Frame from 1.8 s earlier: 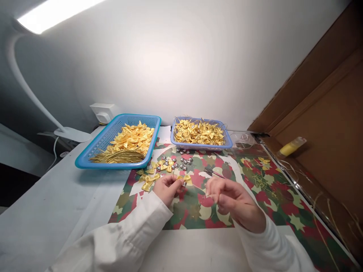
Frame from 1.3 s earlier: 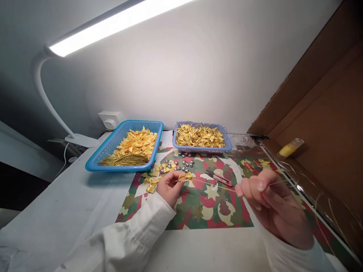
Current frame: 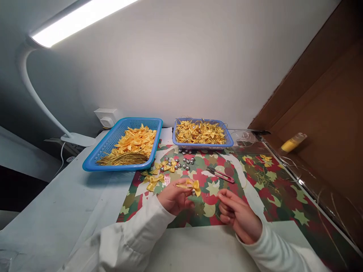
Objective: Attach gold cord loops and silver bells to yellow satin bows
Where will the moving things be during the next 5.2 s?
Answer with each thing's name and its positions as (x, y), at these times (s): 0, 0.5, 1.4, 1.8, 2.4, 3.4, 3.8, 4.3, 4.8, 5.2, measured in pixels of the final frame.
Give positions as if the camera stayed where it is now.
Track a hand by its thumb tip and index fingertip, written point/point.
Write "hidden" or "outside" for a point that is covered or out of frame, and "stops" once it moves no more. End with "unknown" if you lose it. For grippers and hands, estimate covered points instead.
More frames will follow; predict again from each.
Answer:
yellow satin bow with gold loop and silver bell: (193, 187) (205, 216) (194, 186) (196, 188) (196, 191) (197, 193) stops
sewing needle with yellow thread: (217, 194) (204, 168) (200, 189) (202, 190) (204, 191) (203, 195) (203, 195) (202, 195) hidden hidden
left hand: (196, 187)/(195, 187) (208, 211)/(206, 215) (195, 185)/(190, 190) (195, 187)/(193, 190) (194, 191)/(196, 190) (199, 194)/(198, 199) (195, 196)/(194, 202) (197, 192)/(197, 196) (199, 193)/(200, 196) (199, 194)/(201, 194)
right hand: (218, 192)/(223, 199) (203, 167)/(205, 170) (210, 192)/(201, 195) (211, 194)/(203, 195) (211, 195)/(204, 195) (207, 195)/(205, 200) (207, 196)/(203, 199) (209, 197)/(221, 203) (204, 198)/(221, 202) (206, 197)/(219, 200)

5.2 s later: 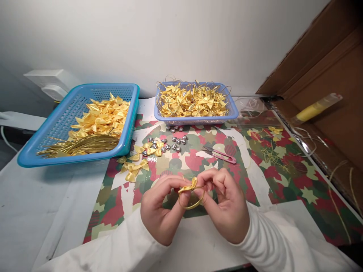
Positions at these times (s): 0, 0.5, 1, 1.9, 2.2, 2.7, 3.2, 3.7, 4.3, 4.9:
yellow satin bow with gold loop and silver bell: (189, 188) (189, 187) (192, 192) (183, 181) (184, 182) (184, 183) (185, 185) stops
left hand: (189, 189)/(193, 190) (189, 186)/(189, 190) (186, 196)/(195, 192) (183, 178)/(177, 186) (181, 179)/(176, 190) (182, 180)/(178, 190) (183, 183)/(179, 193) (182, 183)/(178, 194) (183, 186)/(176, 199) (182, 185)/(175, 199)

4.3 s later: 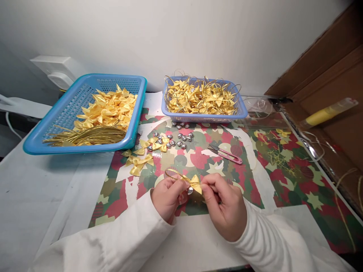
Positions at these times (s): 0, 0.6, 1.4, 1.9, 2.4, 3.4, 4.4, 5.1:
yellow satin bow with gold loop and silver bell: (191, 184) (192, 185) (192, 186) (190, 184) (190, 182) (193, 185) (193, 174) (192, 175)
sewing needle with yellow thread: (200, 184) (199, 185) (199, 185) hidden hidden hidden (197, 170) hidden
left hand: (189, 183)/(181, 196) (187, 182)/(180, 195) (190, 184)/(184, 189) (190, 183)/(185, 187) (187, 179)/(185, 184) (191, 183)/(194, 186) (196, 177)/(193, 176) (198, 175)/(189, 178)
right hand: (206, 186)/(202, 192) (206, 186)/(203, 192) (203, 184)/(201, 192) (201, 185)/(200, 194) (197, 191)/(197, 202) (204, 181)/(198, 183) (208, 167)/(202, 172) unknown

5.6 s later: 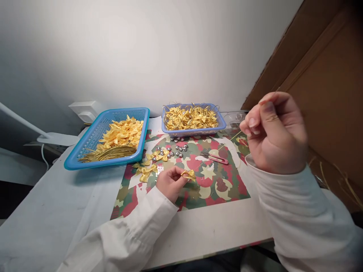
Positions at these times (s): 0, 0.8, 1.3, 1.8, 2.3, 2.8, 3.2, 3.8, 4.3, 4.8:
yellow satin bow with gold loop and silver bell: (189, 175) (187, 174) (189, 175) (188, 174) (188, 174) (197, 182) (196, 177) (197, 177) (197, 178) (194, 176)
sewing needle with yellow thread: (255, 108) (186, 175) (202, 173) (225, 169) (274, 143) (257, 157) (202, 181) stops
left hand: (191, 176)/(186, 177) (190, 176)/(186, 179) (193, 178)/(189, 183) (189, 173)/(184, 179) (189, 174)/(186, 177) (197, 185)/(195, 181) (194, 178)/(192, 179) (193, 179)/(191, 181) (192, 177)/(189, 180) (192, 176)/(188, 180)
right hand: (256, 102)/(262, 108) (197, 174)/(191, 179) (192, 173)/(192, 180) (233, 170)/(236, 188) (266, 153)/(262, 163) (250, 157)/(251, 172) (205, 183)/(208, 193) stops

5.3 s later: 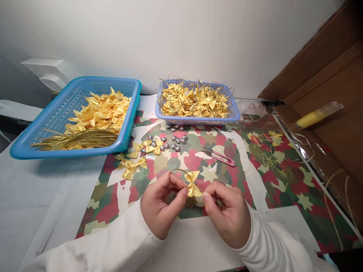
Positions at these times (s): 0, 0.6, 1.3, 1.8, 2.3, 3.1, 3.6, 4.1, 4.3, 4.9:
right hand: (205, 195)/(210, 210) (203, 193)/(209, 207) (200, 195)/(209, 207) (197, 191)/(200, 204) (195, 191)/(198, 205) (196, 192)/(199, 206) stops

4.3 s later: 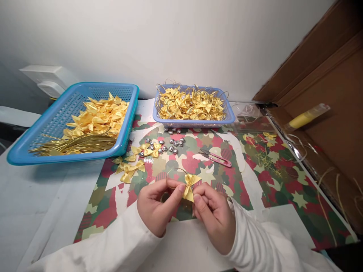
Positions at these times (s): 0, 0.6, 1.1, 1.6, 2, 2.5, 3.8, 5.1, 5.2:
yellow satin bow with gold loop and silver bell: (189, 186) (189, 185) (190, 185) (189, 186) (189, 186) (186, 188) (188, 190) (186, 196) (186, 196)
sewing needle with yellow thread: (193, 193) (193, 193) (193, 194) (192, 194) (192, 193) (191, 195) (190, 197) (190, 200) (190, 200)
left hand: (183, 185)/(185, 193) (180, 185)/(181, 194) (181, 185)/(183, 194) (181, 185)/(181, 191) (182, 185)/(182, 193) (179, 185)/(177, 194) (181, 190)/(181, 189) (182, 190)/(179, 198) (182, 190)/(180, 199)
right hand: (195, 194)/(195, 207) (196, 194)/(197, 208) (196, 195)/(194, 208) (195, 195)/(195, 209) (196, 196)/(194, 208) (193, 198)/(193, 210) (193, 198)/(192, 211) (192, 204)/(197, 218) (193, 204)/(199, 219)

